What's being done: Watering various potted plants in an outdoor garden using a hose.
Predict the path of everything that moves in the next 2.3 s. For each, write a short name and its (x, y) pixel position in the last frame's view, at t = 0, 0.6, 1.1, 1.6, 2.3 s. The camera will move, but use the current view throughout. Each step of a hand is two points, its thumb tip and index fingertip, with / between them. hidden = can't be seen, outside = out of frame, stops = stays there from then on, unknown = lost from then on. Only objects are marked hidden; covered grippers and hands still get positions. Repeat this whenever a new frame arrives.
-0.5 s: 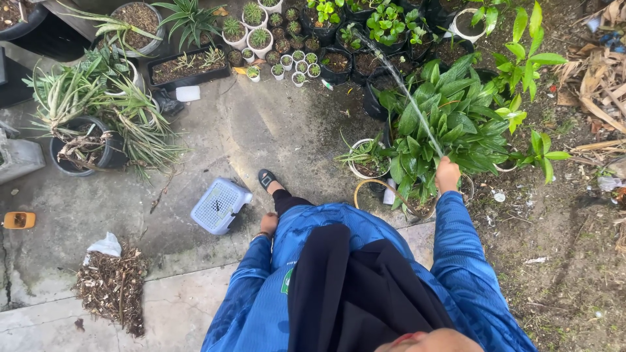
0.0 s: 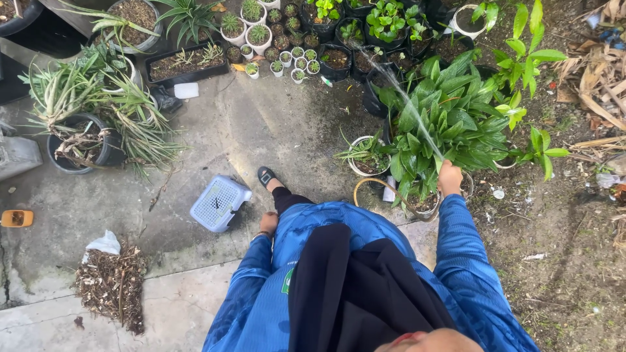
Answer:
right hand: (448, 158)/(441, 173) (444, 160)/(439, 175) (444, 158)/(439, 174) (445, 160)/(441, 175) (434, 136)/(427, 149)

